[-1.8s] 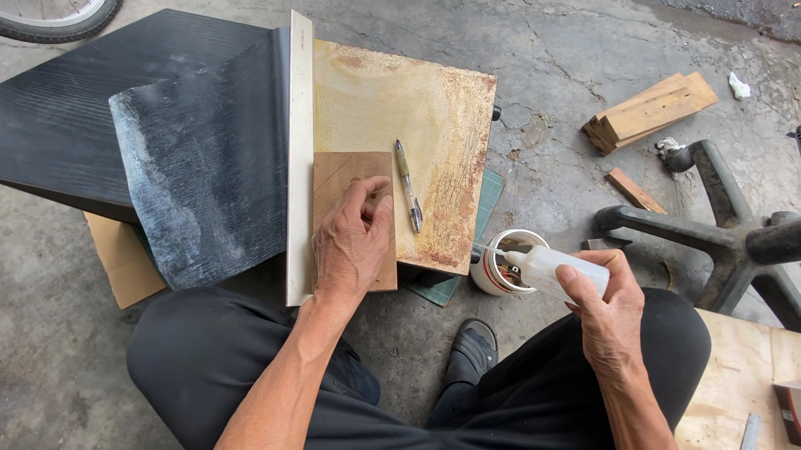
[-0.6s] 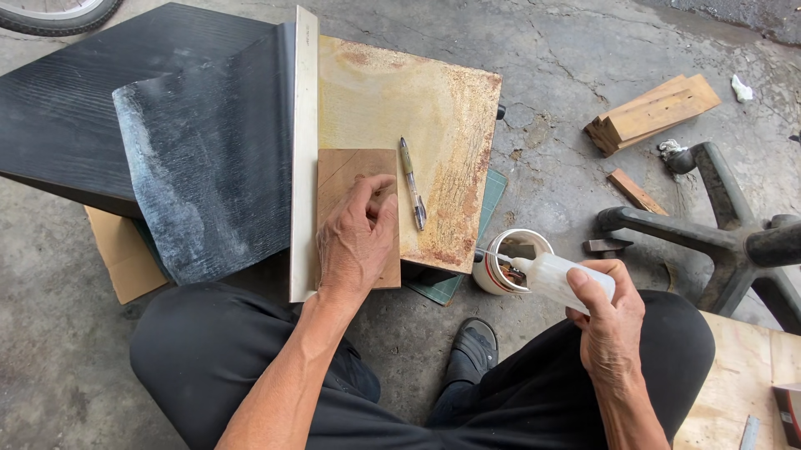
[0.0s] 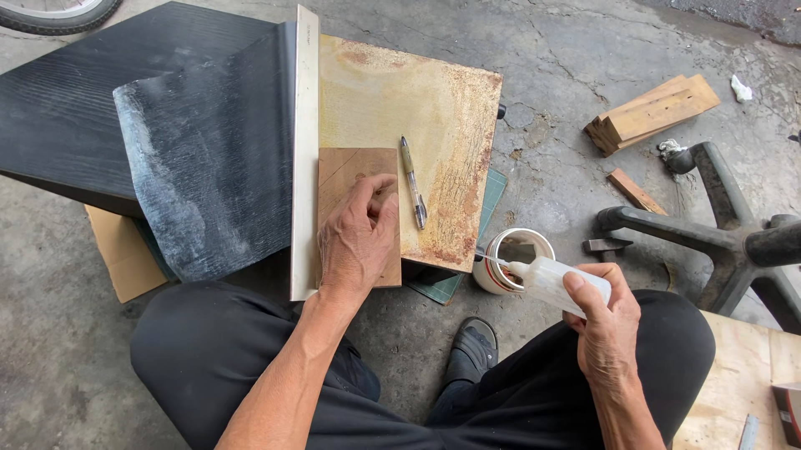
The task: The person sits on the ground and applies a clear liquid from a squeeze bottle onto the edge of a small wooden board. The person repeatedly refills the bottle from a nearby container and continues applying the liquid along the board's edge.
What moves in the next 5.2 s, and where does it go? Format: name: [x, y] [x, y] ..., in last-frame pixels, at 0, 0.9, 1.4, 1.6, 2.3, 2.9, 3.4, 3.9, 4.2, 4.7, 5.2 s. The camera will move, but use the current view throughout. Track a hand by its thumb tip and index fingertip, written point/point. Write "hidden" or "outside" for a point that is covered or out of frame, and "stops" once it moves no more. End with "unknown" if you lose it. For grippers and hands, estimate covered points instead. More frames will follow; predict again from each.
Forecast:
translucent plastic squeeze bottle: [561, 284] [551, 294] [514, 290] [511, 285] [518, 268] [519, 259] [532, 287] [438, 216] [398, 190] stops
left hand: [392, 202]/[391, 183] [396, 207]/[391, 184] [515, 327]/[484, 272] [525, 318]/[489, 268] [478, 356]/[465, 334] [482, 354]/[470, 329] [505, 334]/[479, 287] [474, 243]/[433, 204] [431, 209]/[388, 184] [435, 202]/[394, 180] [434, 203]/[394, 179]
right hand: [572, 278]/[577, 279] [575, 276]/[543, 284] [537, 273]/[494, 271] [531, 266]/[493, 263] [535, 247]/[500, 266] [532, 236]/[503, 258] [550, 259]/[511, 283] [547, 250]/[546, 247] [495, 271]/[489, 276] [488, 275]/[489, 274] [500, 264]/[497, 263]

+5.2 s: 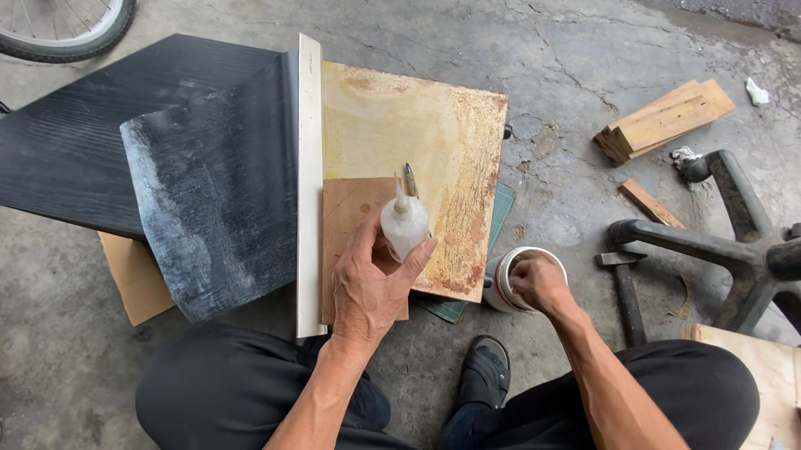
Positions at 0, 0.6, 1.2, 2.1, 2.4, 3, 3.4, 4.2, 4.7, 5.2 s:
right hand: [508, 283]/[505, 283] [481, 287]/[479, 283] [474, 286]/[476, 287] [474, 320]/[474, 312] [470, 315]/[469, 308] [479, 318]/[478, 312] [505, 303]/[503, 300] [501, 256]/[500, 252] [492, 257]/[486, 253] [489, 256]/[489, 252]

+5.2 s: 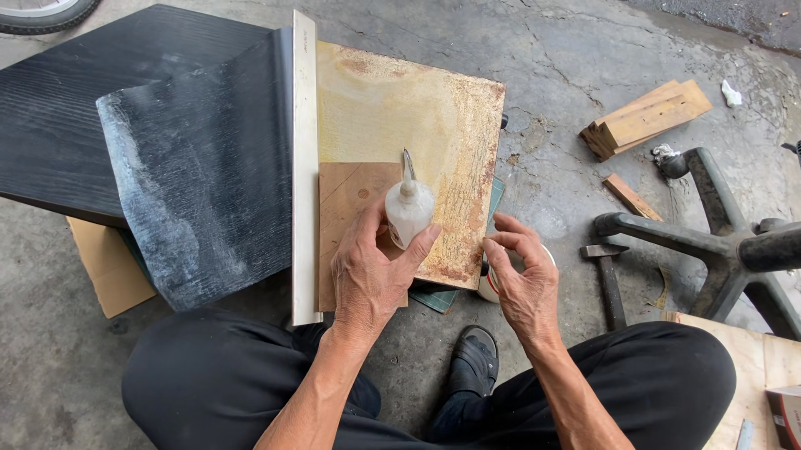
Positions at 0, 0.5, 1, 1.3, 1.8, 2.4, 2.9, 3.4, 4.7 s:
translucent plastic squeeze bottle: [409, 211] [410, 213] [411, 211] [411, 214] [409, 216] [409, 215] [525, 281] [583, 298] [576, 290]
left hand: [443, 228]/[400, 200] [445, 228]/[403, 203] [446, 228]/[403, 201] [444, 231]/[401, 203] [441, 231]/[400, 204] [442, 231]/[399, 204] [546, 314]/[513, 260] [608, 322]/[574, 275] [544, 362]/[520, 304]
right hand: [487, 241]/[486, 238] [487, 242]/[498, 237] [480, 238]/[490, 236] [483, 241]/[492, 239] [488, 240]/[494, 239] [491, 240]/[500, 236] [573, 263]/[556, 275] [548, 332]/[594, 276] [587, 303]/[583, 280]

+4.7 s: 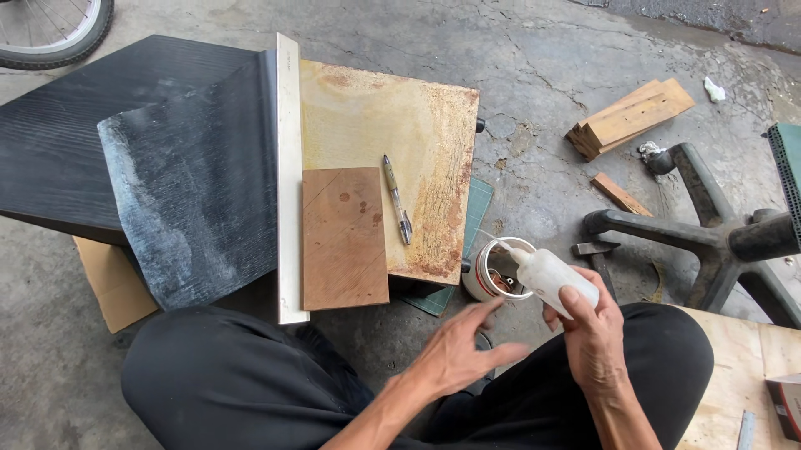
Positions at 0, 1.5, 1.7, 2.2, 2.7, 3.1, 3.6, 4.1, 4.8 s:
translucent plastic squeeze bottle: [554, 280] [545, 277] [544, 279] [536, 270] [526, 267] [526, 270] [527, 271] [529, 268] [534, 263]
left hand: [523, 349]/[503, 297] [480, 355]/[466, 325] [480, 355]/[467, 325] [479, 356]/[466, 327] [479, 355]/[464, 328] [478, 355]/[464, 329] [478, 355]/[464, 329] [483, 359]/[468, 331] [473, 325]/[460, 306]
right hand: [564, 291]/[562, 271] [553, 281]/[553, 275] [554, 282]/[548, 277] [548, 270]/[535, 272] [534, 267]/[531, 266] [535, 270]/[531, 268] [535, 272]/[529, 272] [550, 263]/[522, 254] [557, 260]/[532, 253]

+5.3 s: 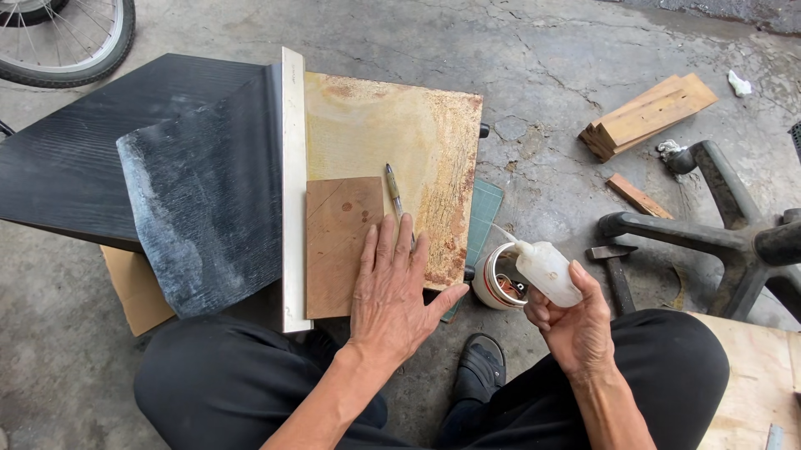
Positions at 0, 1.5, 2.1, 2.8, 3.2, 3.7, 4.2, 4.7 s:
left hand: [467, 290]/[424, 232] [431, 272]/[437, 226] [431, 265]/[431, 222] [446, 279]/[452, 241] [445, 270]/[449, 231] [451, 272]/[440, 230] [457, 270]/[448, 231] [458, 294]/[464, 252]
right hand: [571, 269]/[543, 257] [563, 268]/[534, 259] [568, 262]/[531, 273] stops

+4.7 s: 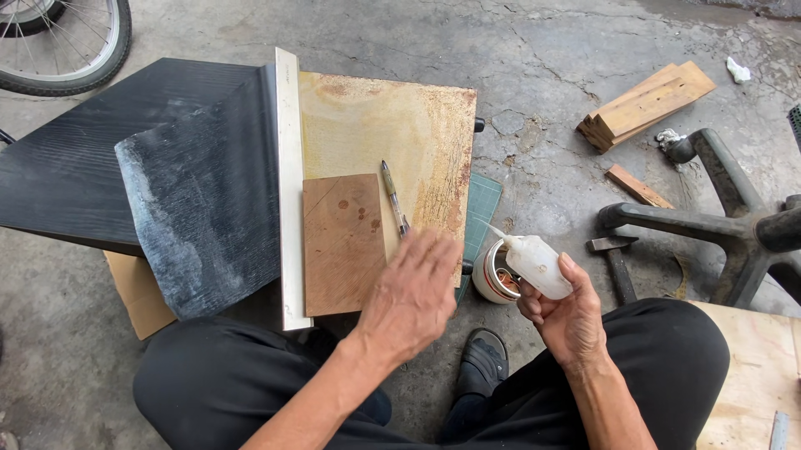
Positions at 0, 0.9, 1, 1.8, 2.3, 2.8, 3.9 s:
translucent plastic squeeze bottle: [538, 265] [541, 265] [542, 266] [538, 265] [558, 262] [498, 255] [412, 225]
left hand: [454, 287]/[460, 246] [496, 307]/[471, 242] [491, 300]/[460, 238] [424, 234]/[436, 191] [490, 269]/[503, 240] [526, 265]/[496, 234] [431, 242]/[415, 205]
right hand: [567, 255]/[529, 266] [569, 256]/[531, 264] [570, 256]/[532, 264] [564, 251]/[530, 260] [590, 248]/[548, 256] [530, 256]/[499, 242] [492, 276]/[494, 279]

